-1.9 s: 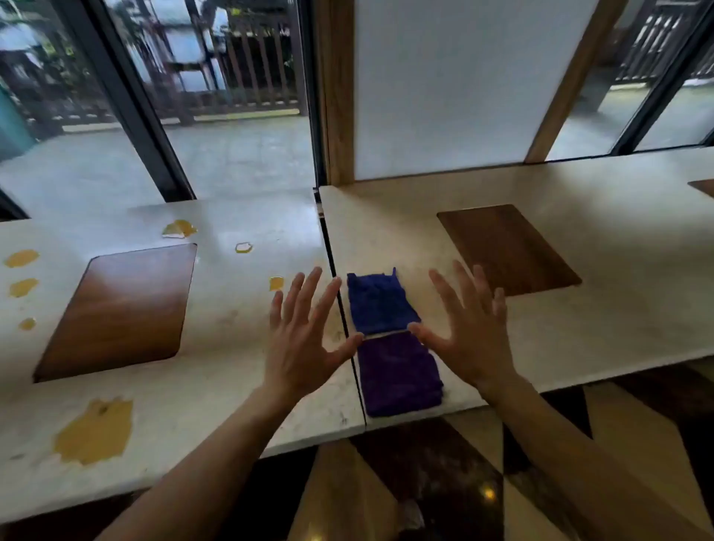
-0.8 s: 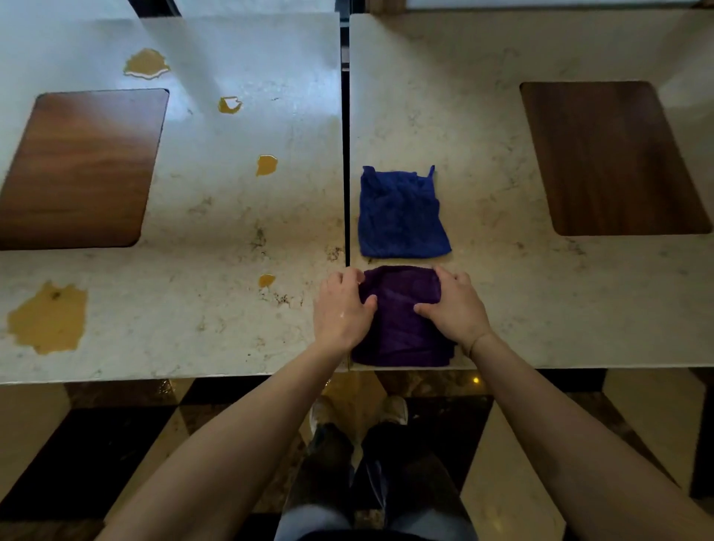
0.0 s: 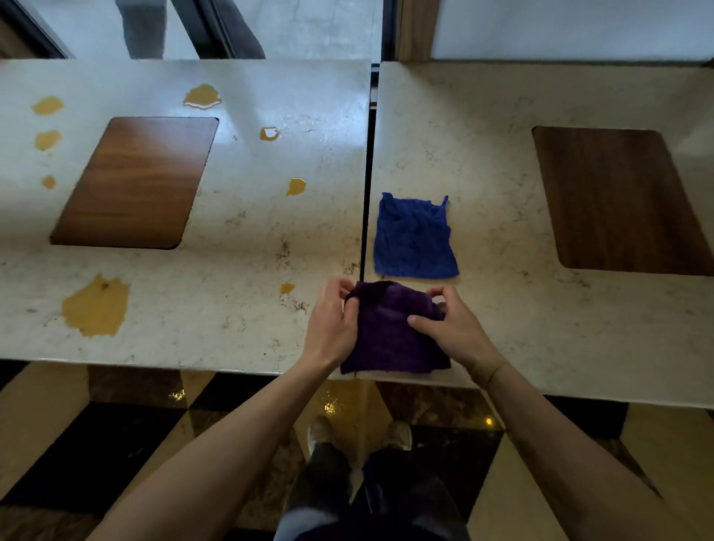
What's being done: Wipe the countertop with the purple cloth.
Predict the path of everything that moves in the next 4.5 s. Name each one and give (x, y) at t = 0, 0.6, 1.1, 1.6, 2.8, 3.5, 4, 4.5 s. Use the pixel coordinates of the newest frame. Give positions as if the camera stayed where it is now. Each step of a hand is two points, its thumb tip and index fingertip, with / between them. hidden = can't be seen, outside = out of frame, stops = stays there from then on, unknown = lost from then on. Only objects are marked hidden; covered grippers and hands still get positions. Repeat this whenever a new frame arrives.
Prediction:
purple cloth: (392, 328) (280, 349) (290, 332) (297, 334) (328, 117) (291, 105) (269, 259) (245, 244)
left hand: (351, 292)/(354, 286) (243, 314)/(247, 311) (277, 350)/(279, 322) (231, 328)/(232, 294) (241, 243)/(244, 215) (241, 244)/(244, 213) (226, 228)/(233, 209) (174, 194)/(181, 173)
right hand: (405, 311)/(419, 294) (308, 334)/(310, 305) (282, 346)/(294, 317) (263, 347)/(278, 309) (306, 116)/(323, 101) (271, 112)/(276, 96) (242, 264)/(259, 237) (214, 239)/(237, 216)

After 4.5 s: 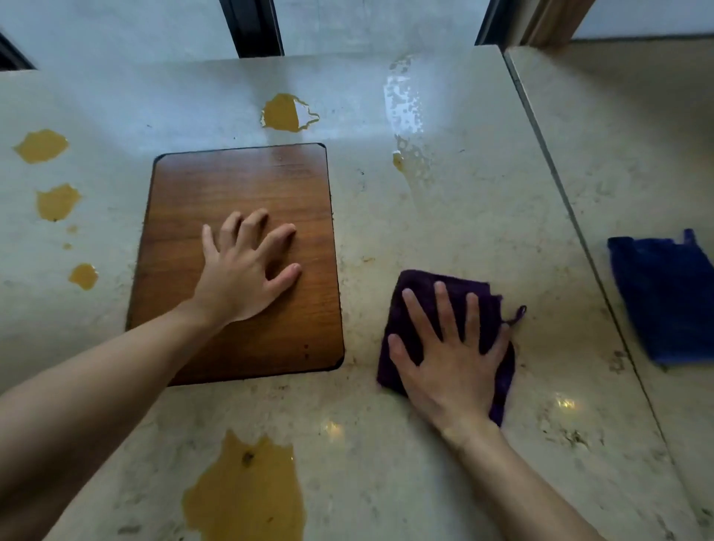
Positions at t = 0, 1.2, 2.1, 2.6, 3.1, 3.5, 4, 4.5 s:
purple cloth: (448, 340) (418, 312) (332, 286) (320, 70) (268, 153) (258, 416) outside (242, 271)
left hand: (296, 268)/(290, 231) (293, 265)/(287, 227) (220, 256)/(225, 220) (224, 259)/(228, 225) (218, 249)/(219, 218) (148, 365)/(153, 320) (98, 377)/(100, 329) (147, 305)/(160, 264)
right hand: (395, 339)/(412, 294) (376, 315)/(379, 275) (292, 261)/(306, 230) (288, 54)/(289, 44) (239, 161)/(225, 147) (222, 421)/(213, 382) outside/(163, 487) (196, 239)/(214, 211)

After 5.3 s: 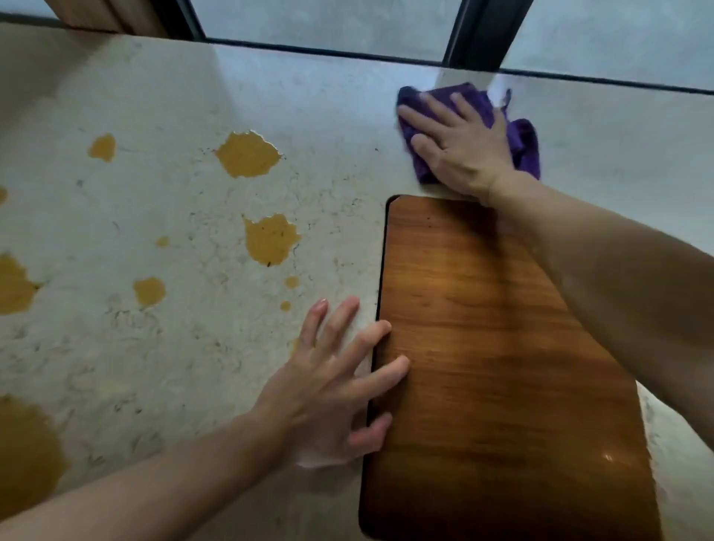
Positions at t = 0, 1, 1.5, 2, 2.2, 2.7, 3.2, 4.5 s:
purple cloth: (466, 136) outside (376, 271) (385, 90) (345, 138) outside outside (226, 295)
left hand: (384, 415)/(393, 357) (218, 370)/(213, 316) (224, 353)/(203, 281) (227, 348)/(206, 281) (226, 346)/(205, 279) (163, 388)/(158, 310) (142, 342)/(140, 279) (149, 314)/(151, 256)
right hand: (416, 140)/(405, 111) outside (327, 238)/(344, 203) (335, 72)/(333, 54) (296, 138)/(287, 116) outside outside (173, 286)/(173, 246)

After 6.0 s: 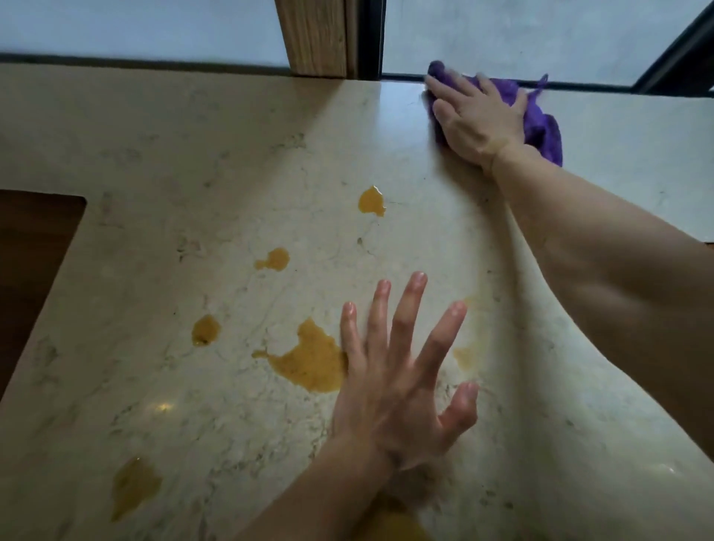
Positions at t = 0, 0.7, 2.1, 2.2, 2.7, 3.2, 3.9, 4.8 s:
purple cloth: (493, 117) outside (396, 175) (385, 226) outside (359, 517) (343, 159) outside
left hand: (459, 378)/(451, 300) (449, 373)/(428, 286) (290, 257)/(284, 189) (290, 257)/(283, 188) (248, 304)/(240, 260) (227, 307)/(227, 250) (229, 308)/(230, 255) (89, 354)/(115, 308)
right hand: (441, 106)/(427, 86) outside (343, 169)/(329, 143) (327, 238)/(313, 206) outside (297, 419)/(316, 366) (284, 150)/(283, 125) outside

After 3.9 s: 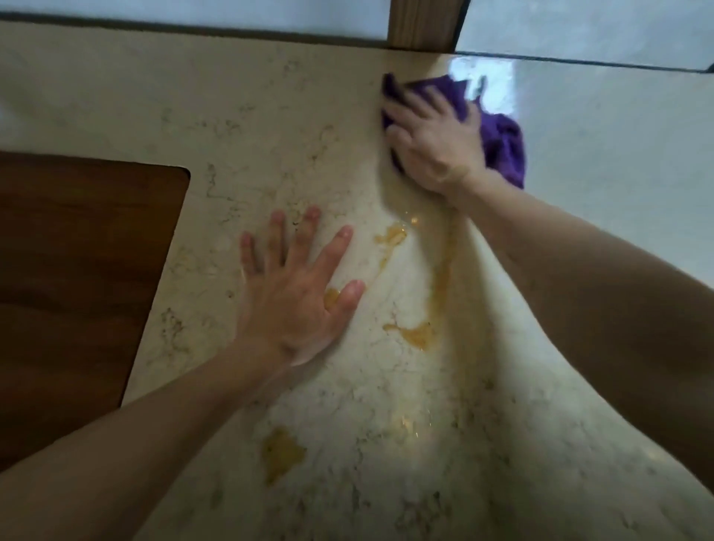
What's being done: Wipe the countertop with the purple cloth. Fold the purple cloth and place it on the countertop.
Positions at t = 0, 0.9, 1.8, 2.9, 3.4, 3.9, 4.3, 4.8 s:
purple cloth: (452, 134) outside (380, 87) outside (286, 198) (320, 166) outside outside
left hand: (355, 281)/(343, 229) (217, 326)/(232, 281) (188, 297)/(196, 243) (157, 281)/(173, 229) (102, 269)/(109, 214) (121, 274)/(138, 222) (86, 518)/(129, 424) outside
right hand: (394, 123)/(386, 98) outside (329, 62)/(333, 39) outside (221, 169)/(235, 138) (267, 168)/(268, 138) outside outside

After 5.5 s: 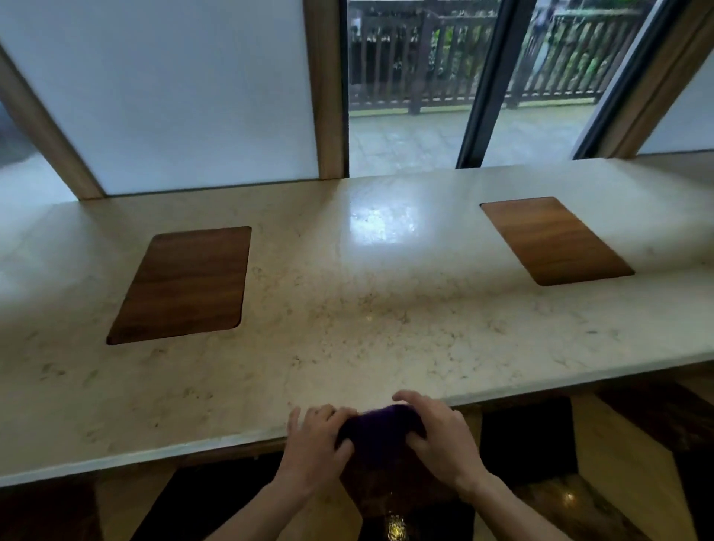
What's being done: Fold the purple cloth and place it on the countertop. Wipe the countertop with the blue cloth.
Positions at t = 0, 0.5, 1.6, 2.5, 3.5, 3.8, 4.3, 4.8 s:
purple cloth: (380, 431) (701, 391) outside outside outside stops
left hand: (354, 431)/(363, 409) (632, 377)/(665, 357) outside outside outside outside outside outside
right hand: (411, 427)/(398, 395) outside outside outside outside outside outside outside

